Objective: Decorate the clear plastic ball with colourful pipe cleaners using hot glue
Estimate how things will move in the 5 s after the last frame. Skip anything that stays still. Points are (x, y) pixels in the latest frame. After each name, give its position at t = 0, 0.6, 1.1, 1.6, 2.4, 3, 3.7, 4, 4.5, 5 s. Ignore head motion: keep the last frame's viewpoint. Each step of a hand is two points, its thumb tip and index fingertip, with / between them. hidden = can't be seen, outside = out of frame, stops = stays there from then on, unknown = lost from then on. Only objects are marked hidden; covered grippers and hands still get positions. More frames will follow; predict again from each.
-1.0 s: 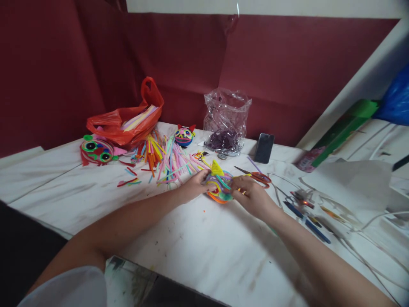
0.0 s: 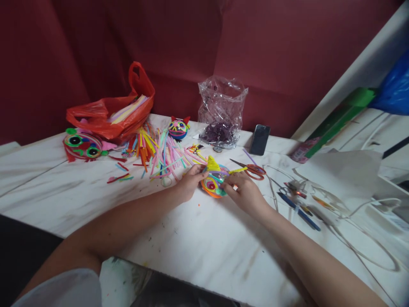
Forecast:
teal pipe cleaner: (225, 185) (227, 181) (218, 187) (168, 144) (165, 151) stops
left hand: (212, 173)/(208, 169) (212, 172)/(206, 170) (220, 191)/(223, 195) (170, 150)/(169, 154) (213, 193)/(207, 198) (173, 154)/(175, 159) (167, 154)/(169, 158) (176, 156)/(179, 160) (168, 154)/(171, 156) (169, 150)/(173, 151)
right hand: (224, 184)/(225, 193) (228, 179)/(230, 187) (222, 191)/(221, 197) (224, 192)/(224, 197) (214, 196)/(212, 201) (204, 202)/(210, 210) (200, 212)/(204, 219) (199, 213)/(204, 221) stops

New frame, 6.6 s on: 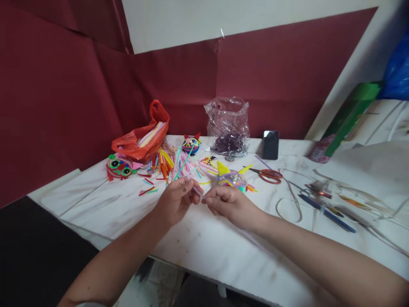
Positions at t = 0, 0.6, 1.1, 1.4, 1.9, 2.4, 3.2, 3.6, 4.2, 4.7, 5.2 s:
lilac pipe cleaner: (203, 197) (231, 184) (235, 175) (239, 176) (239, 175) (237, 176) (237, 179) (237, 179) (239, 175) (239, 172) (230, 186)
left hand: (196, 180)/(197, 186) (219, 186)/(216, 184) (231, 186)/(227, 174) (223, 173)/(222, 177) (223, 175)/(223, 175) (227, 178)/(224, 175) (226, 180)/(222, 175) (226, 180)/(221, 175) (226, 180)/(219, 179) (221, 178)/(219, 177) (228, 178)/(229, 183)
right hand: (203, 197)/(209, 207) (237, 184)/(235, 189) (239, 175)/(239, 179) (245, 179)/(240, 182) (244, 179)/(240, 181) (247, 179)/(240, 182) (245, 184)/(239, 186) (244, 185)/(239, 187) (245, 183)/(238, 184) (248, 180)/(242, 183) (238, 190)/(236, 193)

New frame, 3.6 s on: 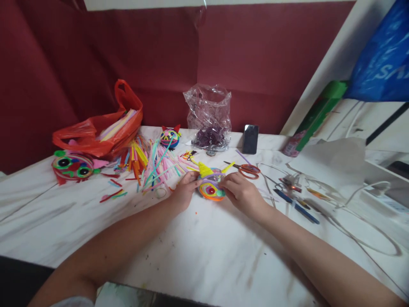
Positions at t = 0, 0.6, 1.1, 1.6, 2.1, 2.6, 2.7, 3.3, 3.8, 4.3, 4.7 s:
lilac pipe cleaner: (217, 180) (219, 175) (219, 172) (209, 189) (207, 251) (205, 256) (204, 256) (206, 241) (208, 239) (214, 256) (231, 258)
red-handled scissors: (245, 169) (245, 169) (245, 169) (245, 169) (245, 169) (245, 169) (245, 169) (245, 169) (247, 165) (276, 172) (260, 220)
left hand: (205, 181)/(200, 176) (205, 181)/(198, 179) (200, 178)/(199, 177) (206, 181)/(208, 185) (213, 203)/(207, 211) (220, 201)/(212, 210) (219, 200)/(214, 208) (216, 195)/(213, 198) (218, 199)/(214, 204) (219, 202)/(217, 206) (237, 203)/(232, 210)
right hand: (224, 186)/(219, 189) (225, 184)/(218, 185) (228, 181)/(222, 184) (217, 194)/(215, 197) (211, 196)/(214, 200) (219, 187)/(219, 202) (221, 185)/(218, 199) (266, 156)/(261, 159) (243, 169)/(244, 168) (265, 169)/(264, 167) (247, 221)/(244, 209)

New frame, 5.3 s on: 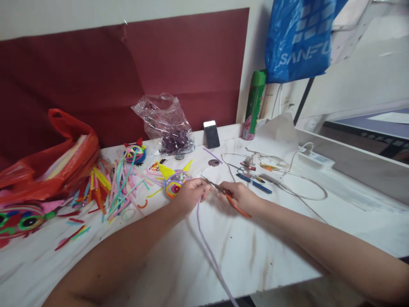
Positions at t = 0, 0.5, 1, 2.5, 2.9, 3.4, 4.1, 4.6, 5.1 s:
lilac pipe cleaner: (207, 246) (207, 210) (177, 198) (166, 213) (176, 216) (179, 217) (185, 218) (180, 224) (180, 212)
red-handled scissors: (227, 195) (220, 171) (211, 182) stops
left hand: (211, 186)/(211, 191) (168, 176)/(167, 177) (153, 189)/(151, 192) (136, 219)/(137, 226) (160, 227)/(160, 215) (171, 223)/(172, 225) (170, 219)/(175, 222) (175, 224)/(173, 232) (166, 215)/(166, 224)
right hand: (215, 196)/(223, 199) (222, 175)/(222, 172) (181, 200)/(186, 207) (187, 209)/(197, 217) (184, 215)/(189, 220) (185, 216)/(186, 221) (189, 234)/(191, 223) (186, 225)/(192, 235) (193, 210)/(200, 218)

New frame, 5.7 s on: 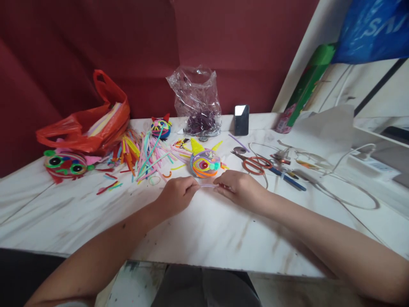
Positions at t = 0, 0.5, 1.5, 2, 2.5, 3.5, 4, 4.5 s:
lilac pipe cleaner: (207, 186) (208, 193) (205, 178) (231, 153) (244, 157) (292, 186) stops
left hand: (197, 186)/(195, 194) (200, 191)/(198, 197) (194, 179)/(193, 183) (201, 191)/(200, 197) (204, 196)/(203, 202) (207, 202)/(206, 207) stops
right hand: (215, 187)/(213, 189) (212, 195)/(208, 193) (217, 180)/(213, 185) (236, 158)/(234, 158) (240, 157)/(241, 160) (233, 167)/(235, 169) (232, 169)/(231, 169) (233, 170)/(229, 170)

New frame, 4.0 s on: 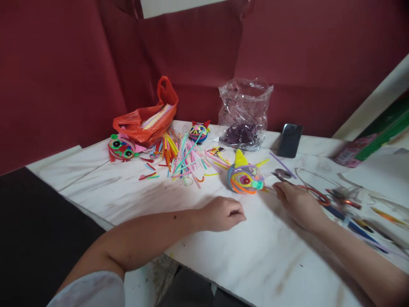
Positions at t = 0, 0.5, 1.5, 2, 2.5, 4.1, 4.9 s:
pale green pipe cleaner: hidden hidden hidden hidden hidden (182, 148) (248, 172)
left hand: (243, 218)/(240, 223) (243, 216)/(240, 222) (242, 219)/(240, 223) (243, 219)/(240, 224) (243, 222)/(240, 225) (185, 150)/(184, 153) (240, 170)/(237, 174)
right hand: (275, 190)/(272, 189) (275, 191)/(270, 190) (278, 190)/(280, 197) (276, 191)/(275, 196) (272, 192)/(270, 193) (258, 196)/(261, 200) (265, 178)/(258, 179)

